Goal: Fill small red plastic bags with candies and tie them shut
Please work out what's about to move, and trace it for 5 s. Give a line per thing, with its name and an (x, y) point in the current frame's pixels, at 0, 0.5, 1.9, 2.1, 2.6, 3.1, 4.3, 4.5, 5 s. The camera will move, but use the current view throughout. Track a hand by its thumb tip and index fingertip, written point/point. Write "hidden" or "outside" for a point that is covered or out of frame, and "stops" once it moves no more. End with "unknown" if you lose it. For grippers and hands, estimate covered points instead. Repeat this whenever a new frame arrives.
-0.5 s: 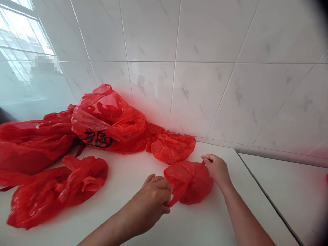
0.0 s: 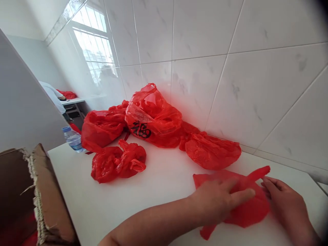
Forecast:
small red plastic bag: (241, 200) (131, 127) (119, 144) stops
small red plastic bag: hidden hidden hidden hidden hidden (254, 172) (237, 190) (243, 191) (230, 194)
bundle of crumpled red plastic bags: (212, 150) (212, 150) (212, 154) (213, 151) (209, 151) (236, 158) stops
left hand: (241, 225)/(254, 193) (120, 136)/(128, 122) (180, 155)/(182, 156) (179, 154)/(180, 155) (183, 157)/(184, 158) (193, 151)/(186, 143) (216, 196)/(224, 190) (209, 183)/(215, 185) (229, 188)/(219, 185)

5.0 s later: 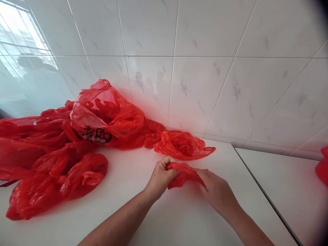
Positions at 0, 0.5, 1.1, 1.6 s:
small red plastic bag: (184, 175) (190, 167) (185, 179) (187, 184)
left hand: (182, 171)/(175, 170) (173, 159)/(167, 163) (155, 146)/(150, 152) (174, 188)/(183, 186)
right hand: (202, 181)/(193, 175) (216, 173)/(213, 162) (198, 207)/(187, 187) (195, 180)/(191, 185)

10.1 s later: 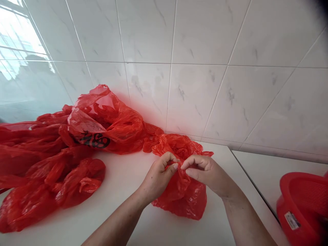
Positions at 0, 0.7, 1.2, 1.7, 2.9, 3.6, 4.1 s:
small red plastic bag: (183, 193) (187, 194) (196, 198) (150, 192) (61, 168) stops
small red plastic bag: hidden hidden hidden hidden (196, 159) (214, 189) (200, 187)
bundle of crumpled red plastic bags: (178, 146) (178, 146) (178, 146) (180, 151) (173, 147) stops
left hand: (176, 164)/(176, 168) (166, 217)/(161, 221) (200, 227)/(196, 176) (139, 180)/(148, 179) (173, 164)/(174, 157) (203, 188)/(193, 162) (172, 173)/(171, 179)
right hand: (188, 169)/(185, 170) (202, 156)/(197, 157) (201, 152)/(198, 151) (187, 162)/(184, 153) (229, 146)/(234, 145) (224, 149)/(224, 144) (244, 155)/(246, 141)

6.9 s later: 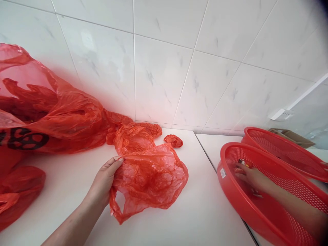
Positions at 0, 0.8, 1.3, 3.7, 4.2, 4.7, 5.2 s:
small red plastic bag: (151, 179) (152, 181) (154, 181) (145, 174) (147, 174) stops
handful of wrapped candies: hidden hidden (198, 176) (150, 175) stops
left hand: (127, 160)/(125, 163) (127, 160)/(126, 163) (128, 161)/(126, 164) (124, 160)/(122, 160) (123, 160)/(123, 160) (123, 160)/(123, 158) (123, 166)/(122, 151)

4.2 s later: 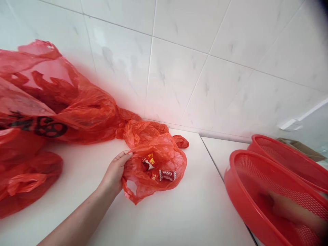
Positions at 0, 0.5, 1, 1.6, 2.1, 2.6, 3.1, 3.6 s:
small red plastic bag: (155, 169) (156, 169) (157, 171) (155, 147) (158, 162) (163, 164) (162, 161) (158, 162)
left hand: (135, 155)/(133, 154) (135, 154)/(134, 152) (136, 159)/(134, 146) (111, 118)/(103, 106) (149, 130)/(149, 113) (160, 144)/(164, 136) (155, 141)/(154, 143) (153, 146)/(152, 147)

